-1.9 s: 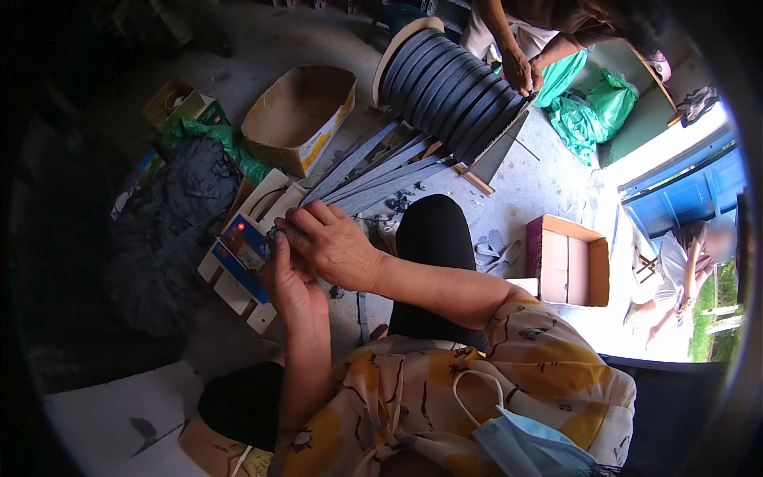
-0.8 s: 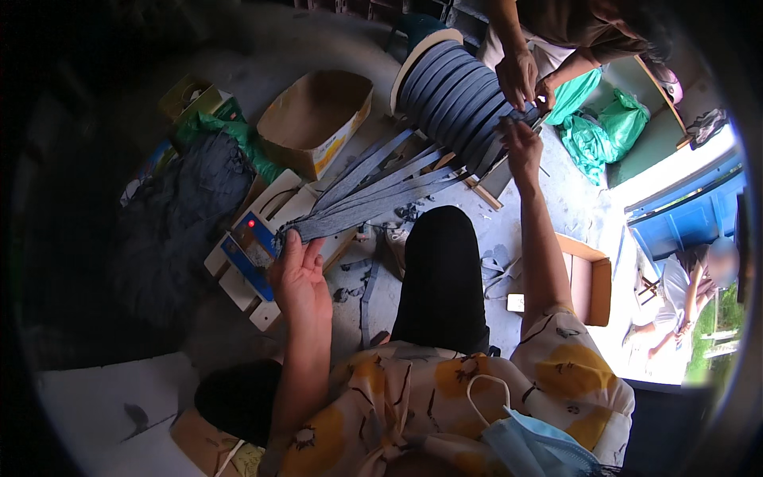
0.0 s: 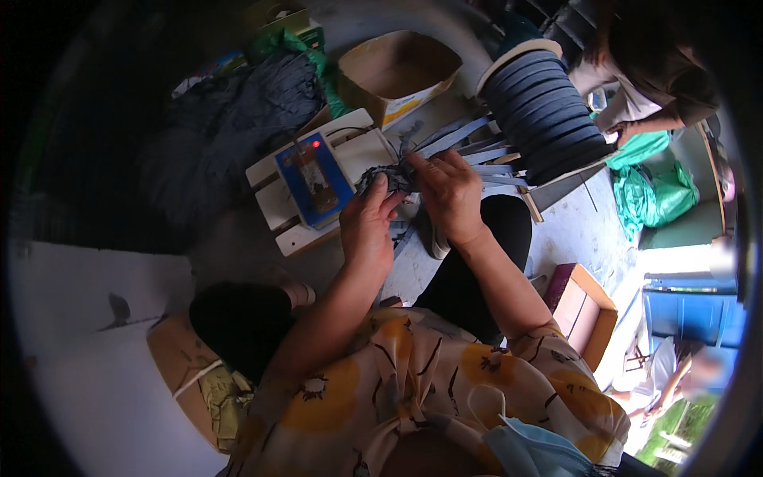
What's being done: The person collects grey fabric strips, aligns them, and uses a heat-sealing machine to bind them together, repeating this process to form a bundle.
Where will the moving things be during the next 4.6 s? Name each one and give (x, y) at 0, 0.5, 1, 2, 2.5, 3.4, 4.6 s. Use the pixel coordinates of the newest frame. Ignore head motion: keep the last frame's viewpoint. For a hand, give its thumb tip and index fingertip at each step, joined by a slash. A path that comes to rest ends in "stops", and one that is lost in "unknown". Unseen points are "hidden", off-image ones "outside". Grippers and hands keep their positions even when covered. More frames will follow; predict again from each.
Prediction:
long grey fabric strips: (403, 179) (388, 182) (412, 173) (395, 173) (403, 167) (396, 159) (364, 278)
left hand: (379, 178)/(383, 177) (377, 182)/(383, 174) (372, 177)/(380, 170) (374, 171)/(377, 167) (385, 166)/(386, 161) (373, 159)/(367, 148) (324, 295)/(329, 281)
right hand: (425, 176)/(415, 154) (403, 187)/(394, 166) (400, 197)/(389, 167) (392, 190)/(391, 151) (388, 170)/(397, 156) (375, 161)/(382, 149) (370, 283)/(361, 255)

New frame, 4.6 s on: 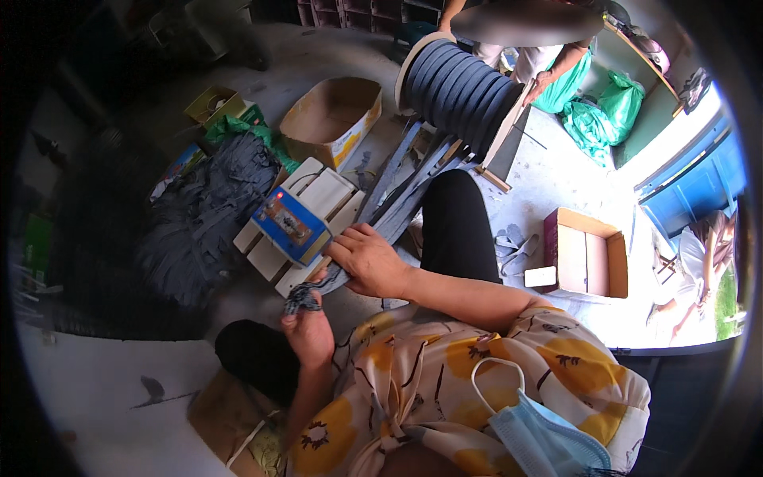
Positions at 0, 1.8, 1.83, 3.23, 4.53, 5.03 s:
long grey fabric strips: (339, 272) (325, 222) (318, 217) (304, 168) (255, 179) (283, 184)
left hand: (310, 295)/(310, 282) (326, 234)/(325, 224) (320, 230)/(318, 220) (266, 165)/(264, 157) (209, 202)/(210, 204) (249, 206)/(252, 206)
right hand: (349, 279)/(328, 254) (328, 241)/(315, 198) (321, 234)/(310, 190) (328, 181)/(315, 142) (313, 154)/(294, 150) (328, 148)/(313, 146)

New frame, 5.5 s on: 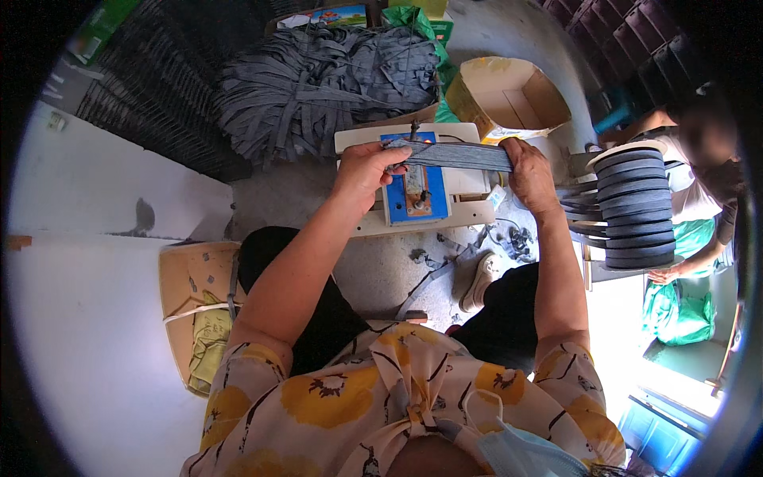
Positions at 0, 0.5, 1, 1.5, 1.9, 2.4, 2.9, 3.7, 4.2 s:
long grey fabric strips: (459, 155) (457, 157) (454, 160) (459, 166) (478, 154) (490, 136) (506, 146) (503, 154) (494, 158)
clump of grey strip ends: hidden hidden hidden hidden (355, 151) (249, 335) hidden hidden hidden
left hand: (406, 151)/(406, 153) (406, 155)/(402, 157) (406, 156)/(404, 157) (404, 154)/(402, 155) (364, 163)/(363, 155) (249, 341)/(247, 332) (223, 461)/(226, 469) (527, 225)/(511, 201) (512, 148)/(516, 139)
right hand: (516, 164)/(506, 147) (509, 164)/(501, 148) (501, 168)/(493, 153) (500, 171)/(493, 160) (520, 165)/(513, 155) (526, 150)/(521, 128) (541, 154)/(534, 134) (533, 168)/(529, 152) (524, 176)/(527, 159)

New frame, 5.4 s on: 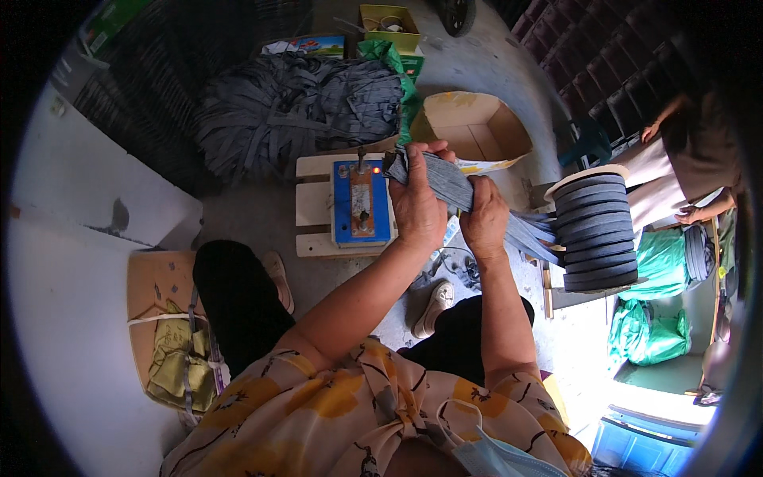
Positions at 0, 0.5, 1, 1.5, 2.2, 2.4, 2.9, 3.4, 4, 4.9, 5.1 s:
long grey fabric strips: (446, 181) (442, 190) (408, 191) (367, 181) (282, 195) (275, 190) (260, 191) (286, 190) (307, 202) (456, 187) (458, 181)
bunch of short grey fabric strips: hidden hidden hidden hidden hidden hidden hidden hidden hidden (98, 276) (127, 311)
left hand: (412, 148)/(428, 147) (405, 137)/(414, 164) (272, 120)/(286, 152) (107, 140)/(100, 166) (126, 207)/(127, 207) (131, 205)/(133, 203) (131, 210)/(133, 206) (130, 212)/(130, 219) (133, 207)/(133, 214) (59, 297)/(63, 288) (96, 378)/(97, 374)
right hand: (471, 204)/(470, 180) (454, 200)/(453, 181) (456, 210)/(456, 192) (491, 209)/(489, 192) (507, 187)/(503, 169) (498, 177)/(494, 162) (485, 176)/(477, 155) (470, 184)/(462, 157) (449, 200)/(444, 185) (470, 185)/(473, 170) (479, 181)/(478, 162)

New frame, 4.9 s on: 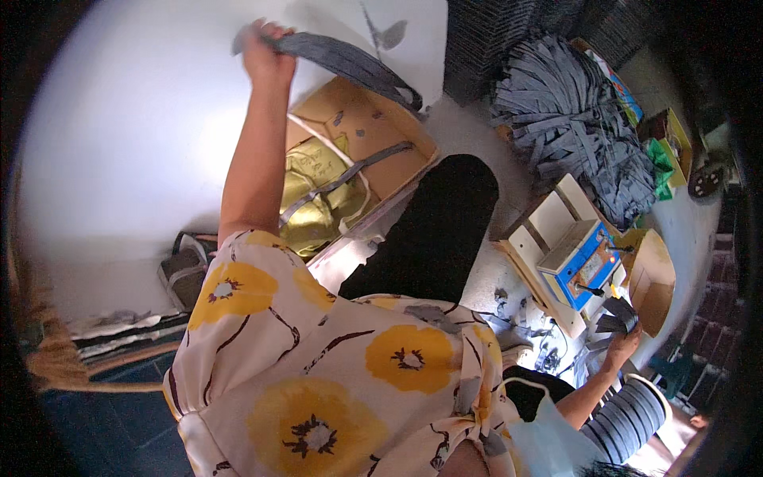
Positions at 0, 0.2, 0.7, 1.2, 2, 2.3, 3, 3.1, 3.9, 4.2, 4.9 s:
long grey fabric strips: (618, 316) (621, 313) (627, 320) (626, 323) (624, 328) (630, 321) (625, 326) (622, 333) (628, 338) (630, 331) (626, 269)
bunch of short grey fabric strips: (336, 57) (307, 108) (343, 155) (329, 169) (368, 176) stops
left hand: (249, 30)/(264, 26) (201, 127)/(207, 126) (229, 214)/(232, 214) (224, 212)/(218, 220) unknown
right hand: (625, 326)/(635, 320) (629, 329)/(641, 318) (632, 333)/(645, 324) (627, 337)/(641, 324) (622, 347)/(640, 333) (632, 339)/(641, 330) (628, 347)/(638, 337) (625, 348)/(635, 338) (617, 350)/(629, 339) (619, 338)/(629, 331) (614, 351)/(629, 338)

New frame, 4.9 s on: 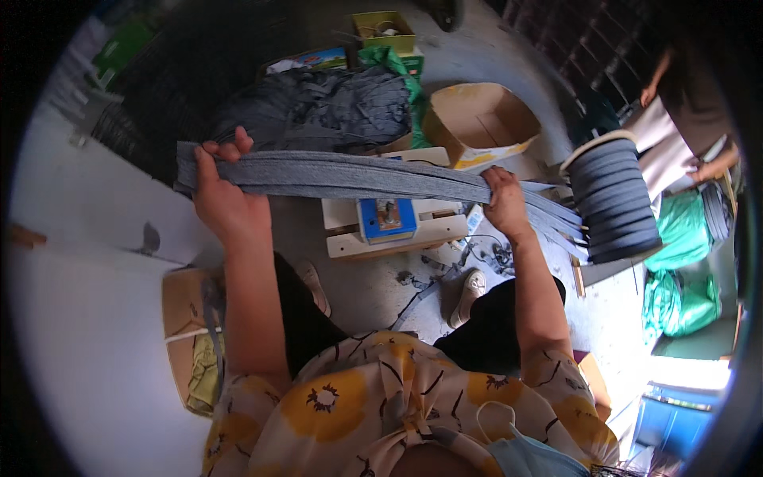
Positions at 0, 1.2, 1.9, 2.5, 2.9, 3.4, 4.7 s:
long grey fabric strips: (358, 176) (291, 193) (302, 192) (329, 197) (430, 185) (459, 176) (489, 177)
bunch of short grey fabric strips: hidden hidden hidden hidden (241, 253) (157, 301) (200, 371)
left hand: (197, 152)/(215, 150) (160, 230)/(162, 223) (159, 223)/(163, 217) (153, 233)/(153, 229) (138, 247)/(142, 239) (104, 359)/(105, 345) (335, 318)/(335, 300)
right hand: (491, 198)/(483, 176) (524, 164)/(518, 143) (512, 175)/(502, 145) (485, 183)/(474, 167) (469, 177)/(463, 171) (495, 171)/(485, 157) (520, 173)/(517, 150)

